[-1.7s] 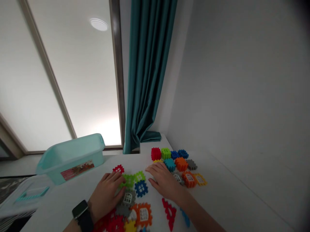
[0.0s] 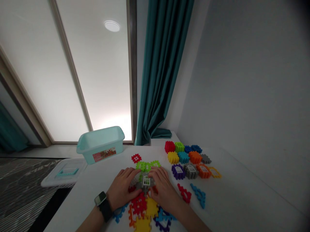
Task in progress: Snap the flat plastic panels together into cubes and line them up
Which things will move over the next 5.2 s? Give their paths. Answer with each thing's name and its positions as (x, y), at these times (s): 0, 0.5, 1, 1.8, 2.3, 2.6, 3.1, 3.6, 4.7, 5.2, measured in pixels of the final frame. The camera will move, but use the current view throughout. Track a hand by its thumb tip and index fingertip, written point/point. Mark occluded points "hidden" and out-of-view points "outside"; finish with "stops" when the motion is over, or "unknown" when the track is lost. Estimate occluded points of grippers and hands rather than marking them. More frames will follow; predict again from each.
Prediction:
gray panel with white window: (146, 181) (145, 181) (144, 182) (144, 183) (146, 185) (145, 185) (145, 186) (145, 187) (146, 181) (158, 177)
left hand: (138, 191)/(141, 174) (138, 191)/(141, 176) (137, 191)/(140, 177) (139, 194)/(142, 181) (139, 181)/(139, 187) (140, 180)/(138, 189) (141, 182)/(140, 190) (143, 190)/(142, 188) (144, 191)/(143, 176) (155, 188)/(154, 175)
right hand: (157, 189)/(147, 180) (155, 189)/(147, 180) (153, 189)/(150, 179) (153, 188)/(147, 185) (150, 182)/(148, 179) (150, 181)/(146, 181) (151, 182)/(148, 185) (154, 186)/(149, 188) (153, 190)/(148, 182) (166, 186)/(161, 179)

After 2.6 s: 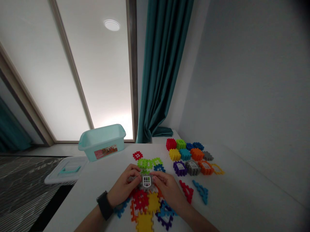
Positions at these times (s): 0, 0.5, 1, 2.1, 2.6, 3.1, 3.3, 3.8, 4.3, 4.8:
gray panel with white window: (147, 181) (147, 182) (147, 183) (148, 178) (160, 174) (183, 167) (191, 157) (193, 163) stops
left hand: (142, 176)/(140, 185) (143, 178)/(142, 185) (145, 186)/(144, 184) (146, 187)/(144, 172) (156, 184)/(155, 171) (175, 181)/(175, 168) (173, 185)/(174, 176) (171, 183)/(174, 177) stops
right hand: (152, 176)/(148, 177) (152, 178)/(150, 180) (156, 182)/(151, 183) (154, 185)/(150, 177) (168, 182)/(163, 175) (190, 173)/(185, 167) (198, 163)/(193, 157) (200, 169)/(196, 164) stops

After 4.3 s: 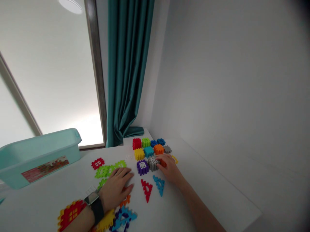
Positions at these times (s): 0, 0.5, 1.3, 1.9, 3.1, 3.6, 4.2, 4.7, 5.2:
red four-pane window panel: (89, 221) (89, 221) (89, 221) (89, 221) (89, 221) (89, 221) (89, 221) (89, 208) (87, 200)
solid gray panel: hidden hidden hidden hidden hidden hidden (95, 197) (100, 192) hidden
left hand: (131, 186)/(135, 178) (131, 186)/(135, 178) (131, 186)/(135, 178) (131, 186)/(135, 178) (131, 185)/(135, 178) (108, 185)/(112, 179) (86, 200)/(91, 195) (93, 205)/(97, 194) (91, 195)/(94, 191)
right hand: (158, 164)/(155, 161) (158, 165)/(156, 161) (159, 163)/(157, 160) (159, 165)/(156, 162) (153, 167)/(149, 166) (131, 177)/(126, 178) (104, 201)/(98, 203) (107, 200)/(101, 202) (109, 200)/(102, 202)

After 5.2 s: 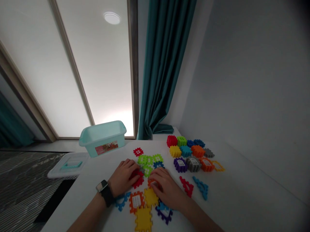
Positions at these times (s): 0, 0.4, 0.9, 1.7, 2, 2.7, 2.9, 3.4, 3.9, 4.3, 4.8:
red four-pane window panel: (138, 179) (137, 177) (140, 171) (142, 172) (146, 175) (149, 172) (149, 172) (149, 170) (147, 174) (146, 173) (150, 170)
solid yellow panel: (151, 197) (151, 196) (152, 197) (152, 185) stops
left hand: (138, 176)/(140, 174) (134, 187)/(141, 173) (138, 180)/(143, 167) (140, 181)/(145, 167) (145, 184)/(146, 174) (145, 181)/(147, 166) (144, 180)/(146, 166) (146, 175)/(146, 169) (143, 167)/(142, 172) (144, 167)/(143, 169) (146, 180)/(146, 165)
right hand: (153, 185)/(149, 184) (155, 201)/(148, 191) (157, 211)/(148, 184) (158, 182)/(151, 177) (155, 186)/(148, 172) (156, 181)/(151, 173) (156, 180)/(152, 174) (158, 175)/(154, 175) (154, 180)/(154, 182) (155, 179)/(151, 175) (157, 176)/(153, 173)

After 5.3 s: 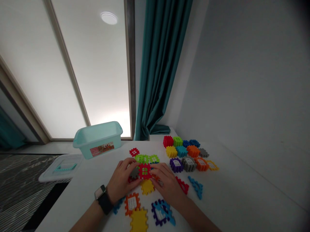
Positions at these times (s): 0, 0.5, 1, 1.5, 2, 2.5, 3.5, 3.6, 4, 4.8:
red four-pane window panel: (145, 171) (145, 171) (147, 177) (145, 177) (145, 173) (150, 173) (147, 170) (147, 171) (143, 174) (144, 175)
left hand: (140, 178)/(141, 166) (140, 179)/(141, 168) (140, 171)/(139, 179) (140, 171)/(141, 176) (143, 179)/(142, 172) (138, 176)/(141, 175) (142, 173)/(142, 178) (142, 173)/(141, 178) (137, 168)/(137, 175) (139, 175)/(141, 169)
right hand: (153, 177)/(148, 176) (153, 177)/(149, 176) (154, 173)/(155, 178) (152, 176)/(150, 178) (154, 176)/(149, 178) (156, 173)/(150, 174) (151, 178)/(150, 172) (151, 179)/(150, 173) (152, 180)/(146, 168) (153, 181)/(147, 171)

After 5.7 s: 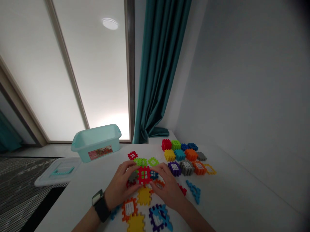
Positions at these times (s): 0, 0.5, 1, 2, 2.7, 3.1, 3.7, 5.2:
red four-pane window panel: (144, 175) (147, 172) (151, 163) (166, 140) stops
left hand: (139, 184)/(140, 169) (142, 180)/(144, 167) (149, 171)/(149, 160) (165, 143)/(163, 138) (167, 143)/(164, 140) (166, 144)/(164, 140) (163, 148)/(162, 142) (121, 170)/(124, 167)
right hand: (154, 182)/(149, 170) (156, 179)/(152, 168) (166, 170)/(161, 161) (187, 169)/(180, 161) (187, 168)/(181, 160) (186, 168)/(181, 160) (185, 168)/(179, 162) (139, 168)/(136, 164)

